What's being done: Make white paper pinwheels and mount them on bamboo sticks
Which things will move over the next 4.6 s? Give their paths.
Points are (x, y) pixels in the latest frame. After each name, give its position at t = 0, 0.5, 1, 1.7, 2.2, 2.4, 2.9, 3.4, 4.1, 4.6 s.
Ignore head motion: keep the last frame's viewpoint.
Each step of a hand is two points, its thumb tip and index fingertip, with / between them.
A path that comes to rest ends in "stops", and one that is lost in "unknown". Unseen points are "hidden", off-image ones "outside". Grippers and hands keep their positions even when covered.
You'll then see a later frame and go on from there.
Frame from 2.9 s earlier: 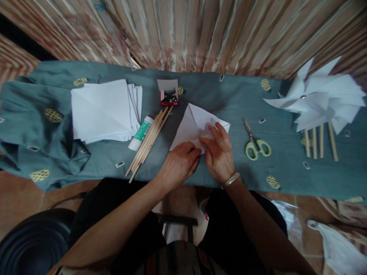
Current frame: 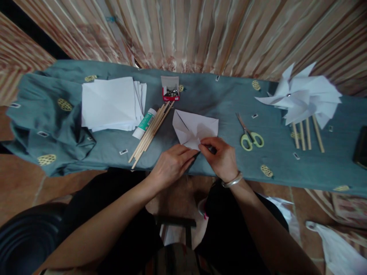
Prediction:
left hand: (194, 158)/(198, 152) (191, 156)/(195, 154) (191, 156)/(195, 154) (191, 157)/(194, 155) stops
right hand: (201, 146)/(199, 147) (200, 145)/(196, 146) (200, 144)/(197, 145) (199, 144)/(195, 145) (197, 145)/(192, 141) (197, 145)/(192, 140) (197, 146)/(191, 140) (196, 145)/(188, 140) (213, 130)/(206, 120) (211, 128)/(207, 117)

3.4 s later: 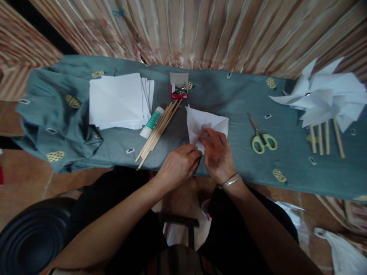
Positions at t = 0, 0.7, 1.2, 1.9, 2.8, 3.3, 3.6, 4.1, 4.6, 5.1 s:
white folded paper pinwheel: (204, 128) (205, 135) (205, 136) (198, 140) (199, 139) (201, 140) (201, 138) (213, 147) (215, 144) (214, 139)
left hand: (198, 159)/(201, 159) (197, 159)/(201, 156) (195, 159)/(200, 156) (185, 151)/(193, 148) (202, 169)/(199, 157) (194, 164)/(197, 161) (194, 161)/(197, 158) (202, 164)/(201, 163) (210, 167)/(212, 165) (210, 165)/(209, 162)
right hand: (205, 145)/(197, 140) (224, 131)/(217, 120) (222, 128)/(217, 116) (212, 149)/(200, 140) (226, 138)/(225, 125) (235, 150)/(229, 143) (236, 152)/(229, 145) (243, 154)/(235, 147) (233, 161)/(222, 154) (223, 159)/(219, 154)

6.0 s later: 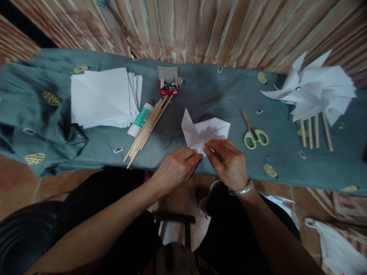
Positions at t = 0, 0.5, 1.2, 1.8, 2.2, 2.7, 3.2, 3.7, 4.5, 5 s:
white folded paper pinwheel: (202, 134) (202, 134) (202, 134) (202, 134) (202, 134) (202, 136) (202, 138) (201, 136) (200, 146) (197, 146)
left hand: (198, 163)/(203, 158) (198, 163)/(202, 158) (198, 163)/(201, 160) (198, 163)/(201, 161) (198, 163)/(200, 161) (197, 163)/(200, 162) (198, 163)/(202, 157) (184, 151)/(190, 145) (203, 174)/(203, 165) (198, 172)/(202, 164)
right hand: (207, 150)/(203, 147) (205, 150)/(201, 147) (205, 150)/(200, 146) (204, 150)/(197, 142) (207, 150)/(198, 142) (206, 150)/(198, 142) (223, 137)/(217, 125) (228, 132)/(225, 121) (224, 163)/(221, 154) (213, 166)/(208, 160)

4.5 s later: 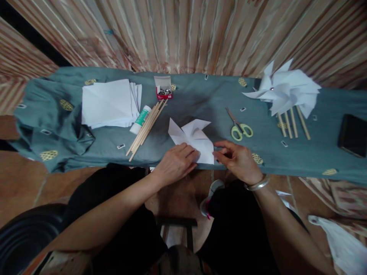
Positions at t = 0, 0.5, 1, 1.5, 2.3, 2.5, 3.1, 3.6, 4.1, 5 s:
left hand: (197, 163)/(197, 156) (192, 161)/(195, 154) (189, 162)/(197, 150) (189, 162)/(194, 157) (191, 162)/(197, 156) (191, 161)/(198, 155) (192, 162)/(199, 155) (192, 159)/(198, 156) (192, 157)/(198, 156) (192, 156)/(197, 153)
right hand: (214, 152)/(212, 146) (204, 153)/(199, 149) (200, 150)/(198, 151) (197, 149)/(195, 149) (198, 147)/(196, 147) (199, 147)/(197, 146) (201, 143)/(200, 141) (202, 146)/(195, 143) (200, 148)/(193, 146) (198, 146)/(192, 143)

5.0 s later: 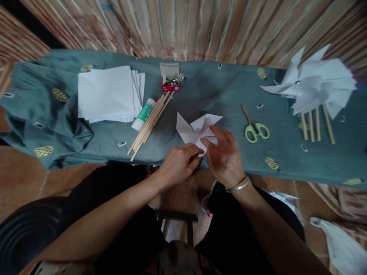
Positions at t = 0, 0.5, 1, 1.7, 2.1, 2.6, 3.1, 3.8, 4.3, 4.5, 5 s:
left hand: (200, 158)/(205, 155) (199, 157)/(205, 156) (199, 158)/(206, 156) (176, 131)/(180, 129) (170, 134)/(174, 128) (175, 139)/(179, 132) (176, 138)/(166, 121) (183, 135)/(175, 120) (194, 140)/(187, 124) (195, 137)/(187, 122) (202, 136)/(194, 120)
right hand: (208, 147)/(200, 143) (206, 146)/(199, 141) (205, 146)/(198, 141) (207, 148)/(196, 140) (207, 148)/(195, 140) (204, 149)/(195, 140) (208, 147)/(196, 138) (210, 137)/(213, 119) (208, 136)/(211, 118) (207, 138)/(214, 115) (215, 138)/(209, 132)

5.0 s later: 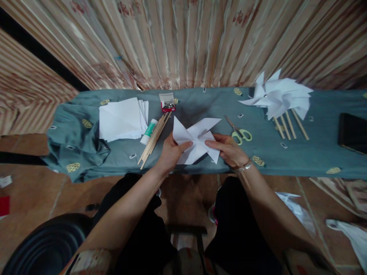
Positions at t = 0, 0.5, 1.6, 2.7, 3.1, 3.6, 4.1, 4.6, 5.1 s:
left hand: (195, 143)/(188, 132) (202, 147)/(196, 135) (198, 146)/(193, 133) (184, 144)/(193, 139) (184, 144)/(193, 140) (182, 143)/(191, 139) (177, 139)/(185, 135) (180, 140)/(188, 135) (181, 139)/(189, 134)
right hand: (204, 143)/(201, 140) (202, 145)/(203, 142) (206, 141)/(204, 140) (199, 154)/(196, 144) (197, 155)/(195, 144) (196, 154)/(195, 144) (194, 155)/(192, 144) (193, 153)/(192, 145) (195, 152)/(194, 146)

